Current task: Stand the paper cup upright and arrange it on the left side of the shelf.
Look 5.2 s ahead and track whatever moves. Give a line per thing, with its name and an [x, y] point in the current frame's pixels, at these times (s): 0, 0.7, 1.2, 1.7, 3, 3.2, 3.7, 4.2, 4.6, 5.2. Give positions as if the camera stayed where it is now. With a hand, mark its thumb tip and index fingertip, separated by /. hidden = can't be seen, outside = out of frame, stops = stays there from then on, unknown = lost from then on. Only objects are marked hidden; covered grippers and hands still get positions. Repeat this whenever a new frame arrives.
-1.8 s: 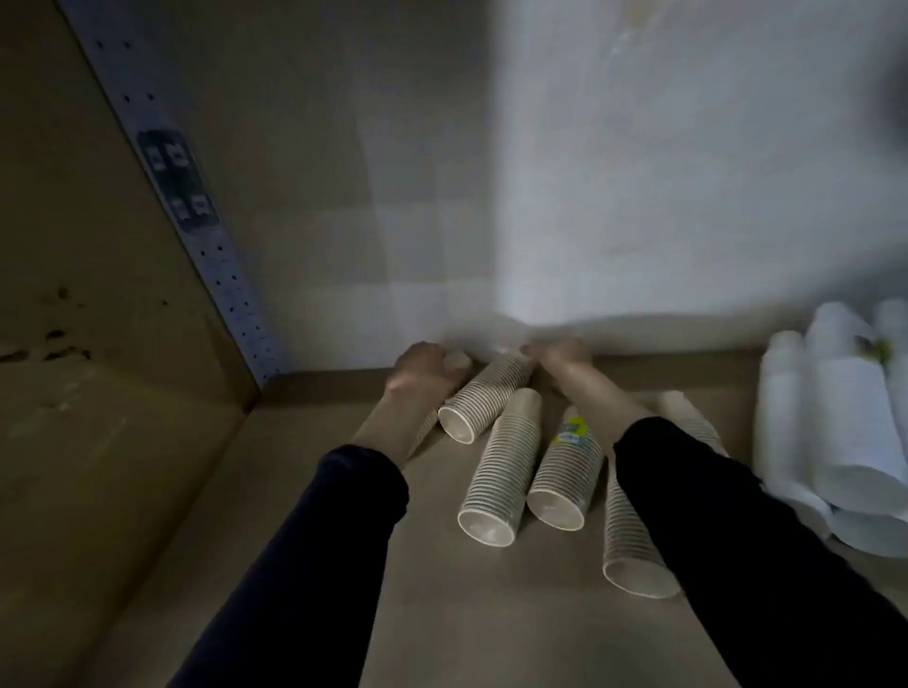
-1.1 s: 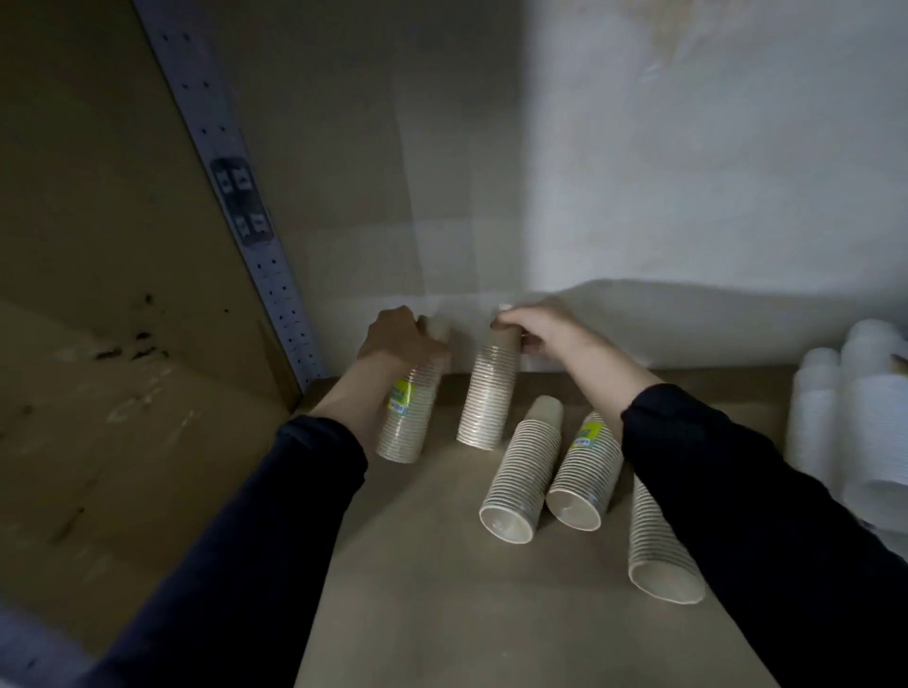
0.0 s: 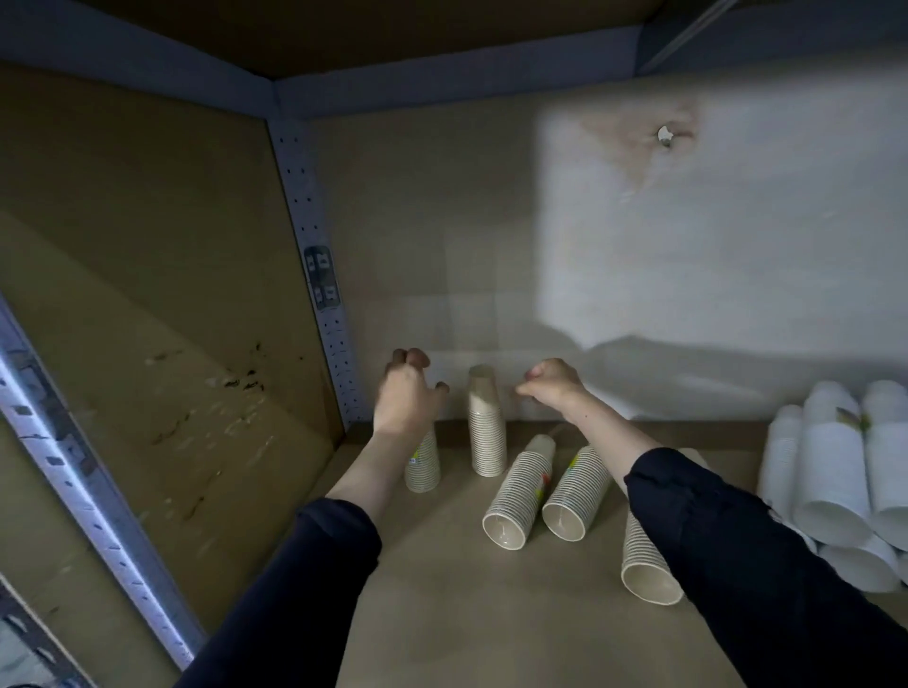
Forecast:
brown paper cup stack: [519, 492] [534, 497] [538, 498] [509, 493] [370, 502] [372, 501] stops
brown paper cup stack: [579, 492] [579, 492] [584, 488] [586, 476] [561, 468] [562, 466] [557, 456] stops
brown paper cup stack: [648, 553] [648, 553] [648, 553] [648, 553] [648, 553] [648, 553] [648, 553] [656, 536] [648, 536] [648, 427]
brown paper cup stack: [691, 461] [691, 461] [691, 461] [691, 461] [691, 461] [691, 461] [691, 461] [716, 520] [708, 522] [693, 430]
left hand: [439, 383]/[423, 363] [550, 432]/[526, 414] [554, 442]/[531, 429] [527, 413]/[498, 413] [369, 449]/[346, 438] [371, 448]/[342, 426] [486, 430]/[475, 416] [667, 493]/[629, 473] [684, 513]/[633, 474] [666, 433]/[623, 412]
right hand: [512, 393]/[523, 396] [595, 428]/[617, 436] [588, 438]/[608, 446] [572, 401]/[597, 390] [550, 417]/[566, 405] [547, 416]/[565, 403] [620, 408]/[627, 413] [694, 464]/[713, 466] [672, 481]/[702, 476] [680, 423]/[714, 403]

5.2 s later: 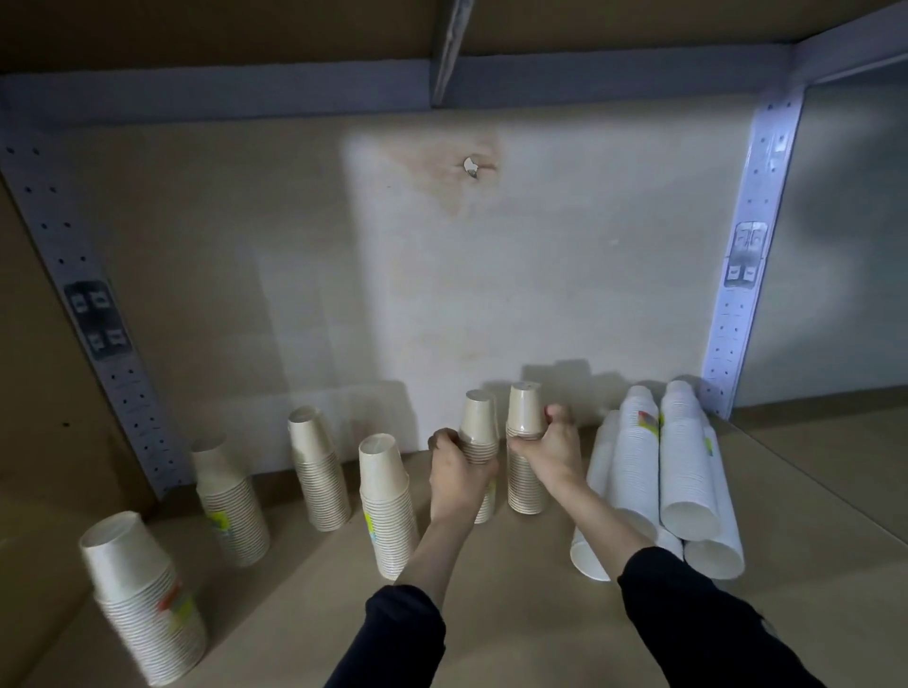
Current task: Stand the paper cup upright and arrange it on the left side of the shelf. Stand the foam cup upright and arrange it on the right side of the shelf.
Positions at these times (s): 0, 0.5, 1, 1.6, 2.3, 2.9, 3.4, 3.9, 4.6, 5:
white foam cup stack: [637, 461] [637, 461] [637, 461] [637, 461] [629, 466] [692, 420] [869, 437] [855, 452] stops
white foam cup stack: [685, 460] [685, 460] [685, 460] [685, 460] [682, 460] [763, 444] outside outside outside outside
white foam cup stack: [596, 496] [596, 496] [596, 496] [596, 496] [596, 496] [596, 496] [596, 496] [596, 496] [596, 496] [617, 501]
white foam cup stack: [717, 514] [717, 514] [717, 514] [717, 514] [717, 514] [717, 514] [717, 514] [717, 514] [717, 514] [720, 496]
left hand: [496, 457]/[458, 440] [488, 464]/[448, 449] [492, 509]/[472, 481] [608, 493]/[587, 463] [661, 446]/[613, 437] [711, 425]/[678, 419] outside/[838, 433] [892, 506]/[813, 449] [740, 498]/[719, 463] [633, 476]/[607, 450]
right hand: [511, 444]/[541, 420] [509, 453]/[545, 426] [529, 474]/[547, 460] [672, 475]/[676, 455] [656, 441]/[688, 438] [739, 441]/[752, 445] [886, 501]/outside outside [839, 596]/[863, 595] [704, 498]/[732, 513]

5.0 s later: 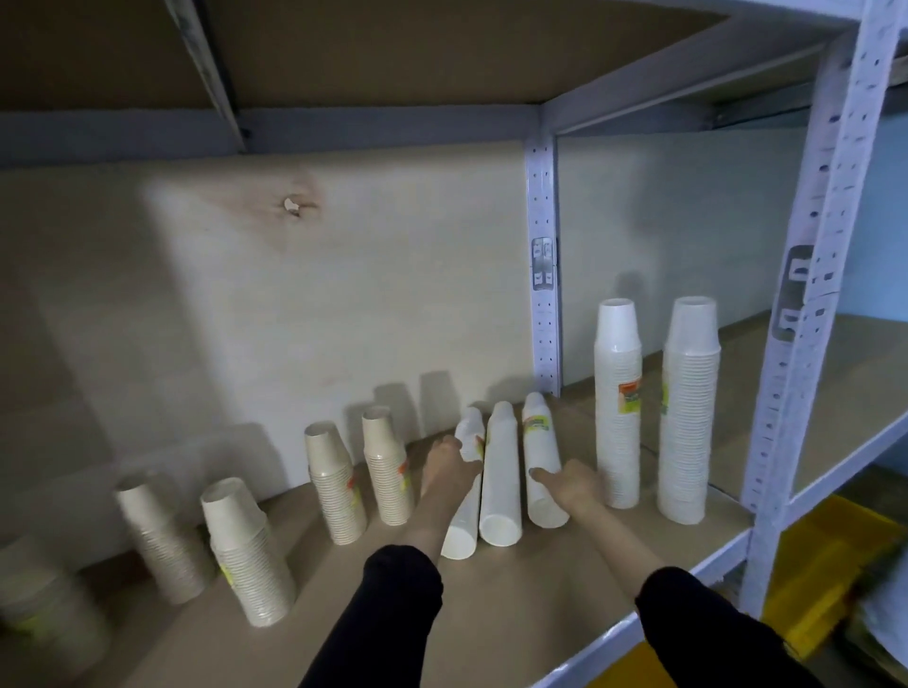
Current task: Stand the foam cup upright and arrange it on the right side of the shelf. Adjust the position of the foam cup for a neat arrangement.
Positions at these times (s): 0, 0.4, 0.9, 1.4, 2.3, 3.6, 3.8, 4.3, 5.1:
white foam cup stack: [464, 485] [462, 484] [465, 410] [454, 402] [447, 409] stops
white foam cup stack: [501, 474] [501, 474] [501, 474] [501, 474] [501, 474] [494, 420] [507, 428] [493, 428] [492, 435]
white foam cup stack: [542, 460] [536, 456] [520, 388] [540, 391] [533, 402] stops
left hand: [478, 461]/[458, 444] [485, 467]/[461, 470] [481, 427]/[445, 417] [474, 432]/[431, 416] [457, 513]/[442, 493] [451, 533]/[437, 509] [451, 534]/[438, 510] [453, 531]/[438, 507] [419, 367]/[423, 339]
right hand: [532, 464]/[557, 471] [514, 470]/[534, 470] [509, 444]/[535, 431] [521, 458]/[558, 438] [518, 482]/[534, 488] [481, 490]/[516, 456] [484, 498]/[519, 459] [481, 503]/[510, 460] [526, 356]/[517, 331]

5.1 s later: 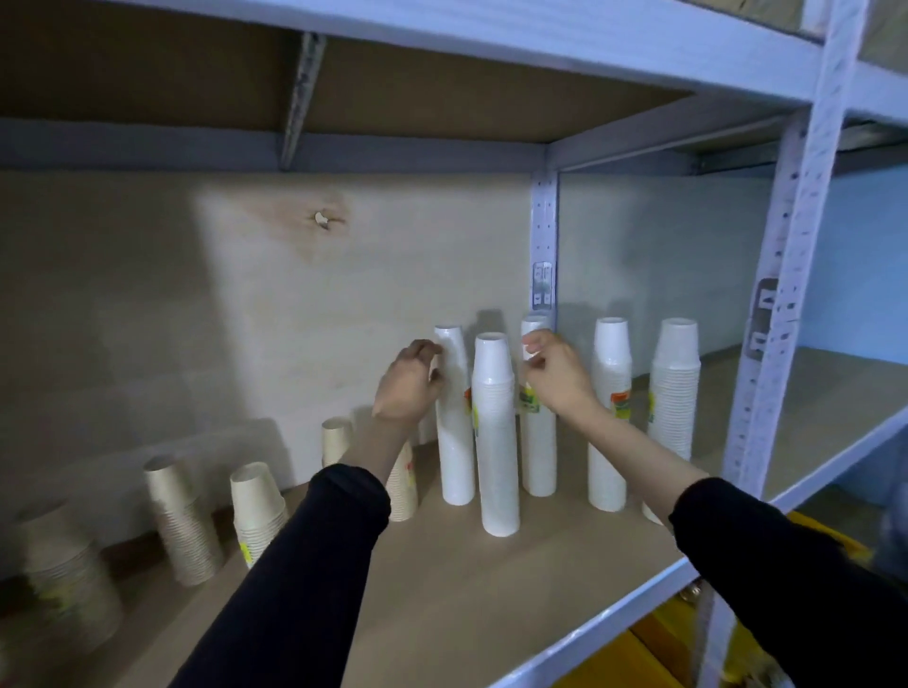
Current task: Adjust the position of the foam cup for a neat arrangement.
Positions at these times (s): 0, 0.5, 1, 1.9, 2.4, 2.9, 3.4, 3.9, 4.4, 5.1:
left hand: [432, 369]/[436, 345] [463, 329]/[451, 328] [436, 340]/[441, 327] [490, 309]/[491, 305] [546, 321]/[540, 298] [531, 327]/[531, 316] [555, 326]/[545, 308] [556, 324]/[545, 309] [559, 322]/[553, 312] [567, 477]/[564, 466]
right hand: [530, 363]/[523, 342] [474, 344]/[481, 328] [499, 350]/[489, 339] [559, 319]/[547, 311] [606, 325]/[604, 306] [606, 334]/[601, 318] [586, 332]/[597, 321] [587, 329]/[599, 324] [622, 312]/[630, 310] [657, 339]/[661, 317]

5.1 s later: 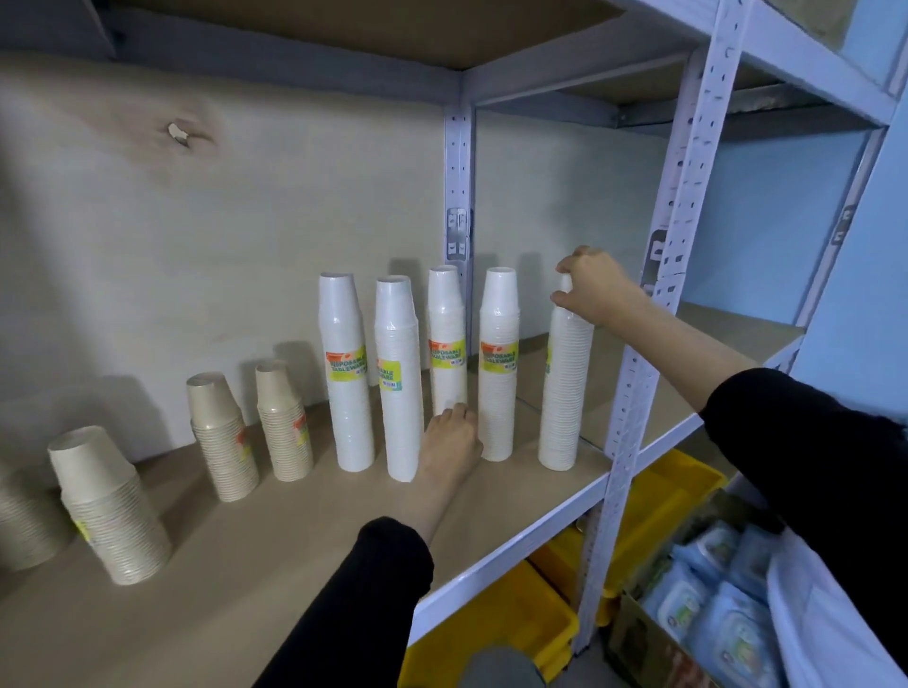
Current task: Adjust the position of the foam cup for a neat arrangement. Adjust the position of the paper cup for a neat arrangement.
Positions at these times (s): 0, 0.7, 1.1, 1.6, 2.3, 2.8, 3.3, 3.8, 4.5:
white foam cup stack: [566, 372] [563, 369] [566, 369] [567, 370] [560, 371] [548, 383] stops
left hand: [465, 428]/[464, 418] [481, 467]/[476, 454] [479, 467]/[475, 451] [478, 469]/[475, 452] [479, 467]/[474, 457] [462, 451]/[456, 444] [339, 465]/[340, 448] [179, 385]/[195, 359] [207, 376]/[210, 374]
right hand: [554, 288]/[562, 266] [552, 274]/[570, 266] [574, 282]/[570, 263] [559, 282]/[569, 265] [570, 283]/[561, 268] [529, 285]/[526, 274] [374, 369]/[371, 357] [260, 381]/[254, 378] [270, 371]/[270, 366]

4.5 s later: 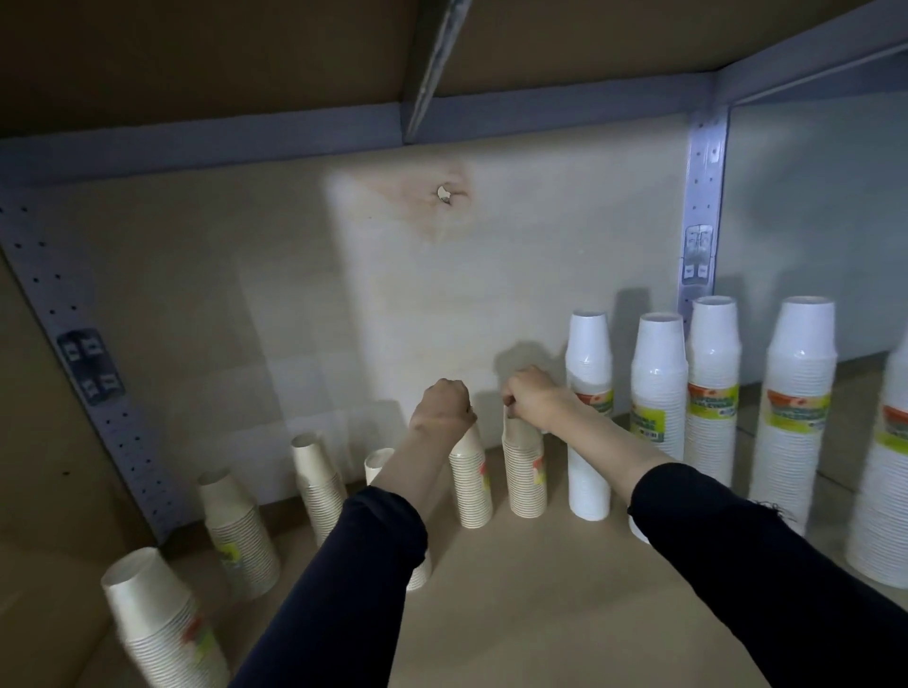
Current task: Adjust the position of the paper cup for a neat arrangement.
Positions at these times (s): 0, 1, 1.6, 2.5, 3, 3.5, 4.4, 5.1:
brown paper cup stack: [319, 487] [319, 487] [319, 487] [327, 508] [331, 510] [342, 513] [346, 515] [342, 523]
brown paper cup stack: [525, 461] [526, 466] [506, 471] stops
left hand: [462, 408]/[460, 405] [464, 417]/[469, 407] [295, 430]/[300, 412] [325, 446]/[310, 447] [316, 463]/[320, 442] [347, 449]/[330, 439] [352, 450]/[337, 444] [233, 472]/[233, 459]
right hand: [512, 407]/[509, 401] [513, 412]/[518, 394] [384, 438]/[387, 425] [387, 463]/[378, 453] [382, 467]/[379, 448] [400, 461]/[387, 449] [400, 463]/[387, 448] [305, 457]/[300, 444]

